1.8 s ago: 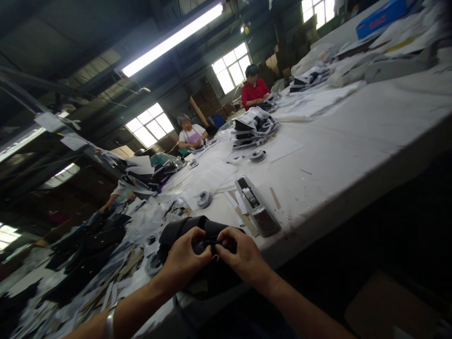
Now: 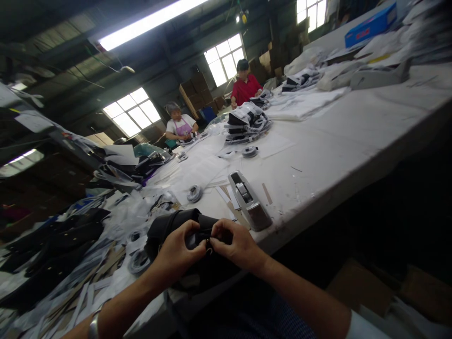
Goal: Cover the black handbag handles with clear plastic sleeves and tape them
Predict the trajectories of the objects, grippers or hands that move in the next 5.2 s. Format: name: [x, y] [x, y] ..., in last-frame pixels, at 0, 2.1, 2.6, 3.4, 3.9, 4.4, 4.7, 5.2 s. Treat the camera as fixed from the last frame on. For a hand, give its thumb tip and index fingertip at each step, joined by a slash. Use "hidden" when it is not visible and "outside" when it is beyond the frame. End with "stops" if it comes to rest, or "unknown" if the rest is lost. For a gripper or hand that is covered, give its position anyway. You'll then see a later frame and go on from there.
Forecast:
black handbag: [194, 250] outside hidden [145, 277] [139, 267] [137, 272] [130, 279] [135, 278]
clear plastic sleeve: hidden [109, 236] [124, 253] [156, 291] [161, 263] [160, 270] [160, 273] [161, 275]
left hand: [205, 240]/[203, 233] outside unknown
right hand: [212, 242]/[214, 238] [157, 236]/[138, 200] unknown

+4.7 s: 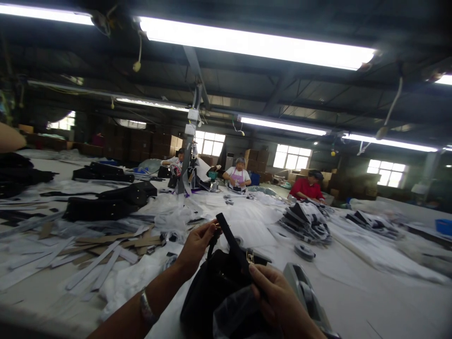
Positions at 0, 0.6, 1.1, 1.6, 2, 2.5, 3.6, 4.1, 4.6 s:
black handbag: [225, 294] [225, 297] [231, 306] [236, 310] [246, 324] [255, 338] outside outside [248, 338]
clear plastic sleeve: [237, 314] [235, 320] [245, 321] [254, 315] [251, 312] stops
left hand: [217, 224]/[220, 220] [207, 221]/[213, 222] [239, 245]/[245, 239] [240, 246]/[245, 243] [253, 261]/[252, 255] [253, 277]/[254, 269] [261, 282]/[256, 272] [263, 278]/[255, 275] [256, 286]/[252, 272]
right hand: [250, 263]/[246, 275] [248, 267]/[243, 276] [244, 234]/[243, 248] [246, 246]/[244, 244] [240, 224]/[236, 228] [300, 240]/[298, 240] [284, 272]/[266, 269] [268, 275]/[254, 269] [259, 277]/[247, 269]

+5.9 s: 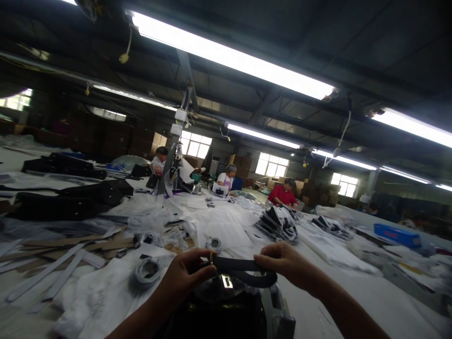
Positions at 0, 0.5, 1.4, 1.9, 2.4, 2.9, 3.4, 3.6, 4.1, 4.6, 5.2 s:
black handbag: [225, 311] [221, 312] [194, 314] [198, 323] [195, 330] [195, 336] [200, 338] outside outside outside outside
left hand: [216, 268]/[216, 256] [210, 263]/[211, 256] [150, 268]/[153, 267] [203, 290]/[206, 272] [185, 302]/[188, 282] [186, 303]/[186, 282] [194, 317]/[191, 285] [195, 318]/[191, 287] [194, 317]/[188, 281] [192, 331]/[189, 279] [192, 316]/[188, 296]
right hand: [253, 256]/[266, 274] [211, 283]/[207, 254] [194, 262]/[188, 232] [211, 224]/[212, 237] [274, 186]/[268, 190] [204, 275]/[219, 293] [187, 298]/[201, 309] [172, 303]/[195, 314] [194, 298]/[196, 300] [189, 311]/[175, 292] [195, 303]/[204, 308]

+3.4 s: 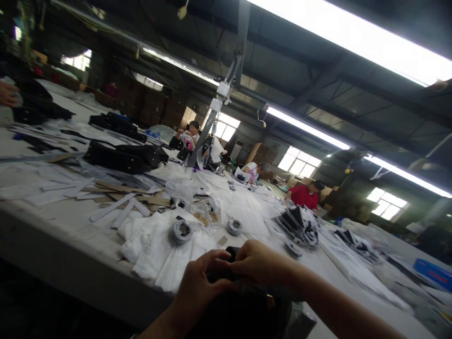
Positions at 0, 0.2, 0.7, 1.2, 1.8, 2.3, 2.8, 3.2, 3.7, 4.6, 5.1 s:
black handbag: [240, 306] [238, 308] [233, 314] [228, 319] [230, 316] [229, 320] [229, 321] [232, 319] [233, 317] [236, 306] [239, 302]
left hand: [232, 285]/[229, 258] [233, 287]/[230, 260] [232, 286]/[228, 254] [233, 297]/[230, 253] [232, 285]/[228, 267] [230, 298]/[229, 274] [232, 299]/[233, 281] [232, 294]/[231, 274] [228, 296]/[229, 277] [225, 282]/[235, 277] unknown
right hand: [229, 269]/[243, 284] [217, 268]/[237, 286] [234, 270]/[233, 272] [231, 280]/[215, 259] [237, 276]/[244, 283] [241, 283]/[247, 290] [235, 286]/[240, 300] [233, 281]/[237, 295] [239, 282]/[242, 293] [235, 287]/[230, 273] [239, 281]/[234, 270]

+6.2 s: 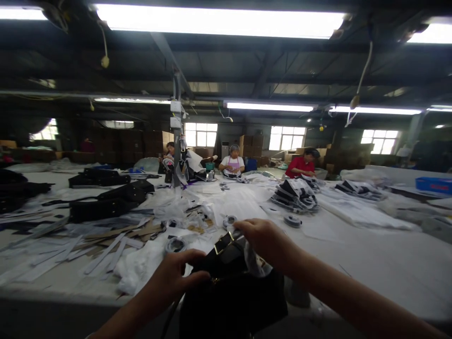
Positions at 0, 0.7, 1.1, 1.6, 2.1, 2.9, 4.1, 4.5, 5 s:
black handbag: [233, 292] [249, 292] [246, 285] [245, 296] [224, 248] [229, 232] [226, 238] [230, 240] [233, 239]
clear plastic sleeve: [254, 258] [242, 221] [247, 218] [233, 230] [233, 182] [237, 188] [238, 188] [242, 187] [244, 188]
left hand: [208, 275]/[210, 261] [231, 242]/[237, 257] [225, 232]/[228, 247] [224, 263]/[227, 275] [224, 193]/[229, 204] [230, 206]/[231, 211] [232, 195]/[237, 205] [231, 203]/[231, 194] [228, 206]/[230, 206]
right hand: [249, 237]/[231, 233] [250, 213]/[235, 208] [260, 232]/[253, 221] [237, 213]/[224, 223] [236, 173]/[227, 178] [232, 193]/[227, 205] [226, 209]/[220, 216] [230, 209]/[223, 214] [228, 210]/[222, 211]

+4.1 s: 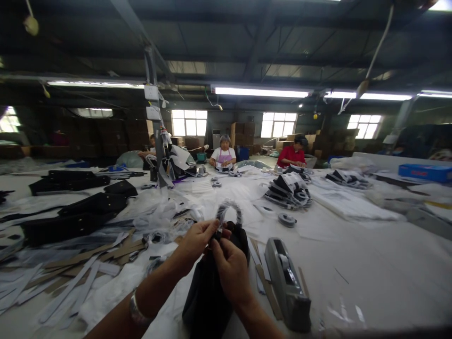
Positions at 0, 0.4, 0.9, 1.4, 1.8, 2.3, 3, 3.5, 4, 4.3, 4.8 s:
black handbag: [214, 282] [219, 288] [223, 285] [225, 273] [225, 272] [226, 277] [227, 282] [223, 284] [218, 281] stops
clear plastic sleeve: [229, 207] [234, 207] [236, 208] [231, 207] [231, 205] [228, 211] [226, 220] [227, 215] [221, 228] stops
left hand: [221, 219]/[228, 226] [219, 231]/[220, 216] [216, 235]/[219, 231] [218, 229]/[224, 235] [214, 237]/[220, 236] [215, 240]/[215, 227] [215, 261]/[216, 265] [213, 260]/[219, 254] [194, 273]/[196, 269] [198, 292]/[199, 287] [199, 287]/[202, 285]
right hand: [213, 239]/[207, 247] [218, 240]/[210, 243] [216, 244]/[209, 241] [215, 248]/[206, 254] [207, 264]/[201, 268] [207, 268]/[208, 251] [238, 191]/[233, 195] [236, 231]/[231, 230] [211, 279]/[208, 271] [206, 288]/[205, 281] [207, 290]/[207, 287]

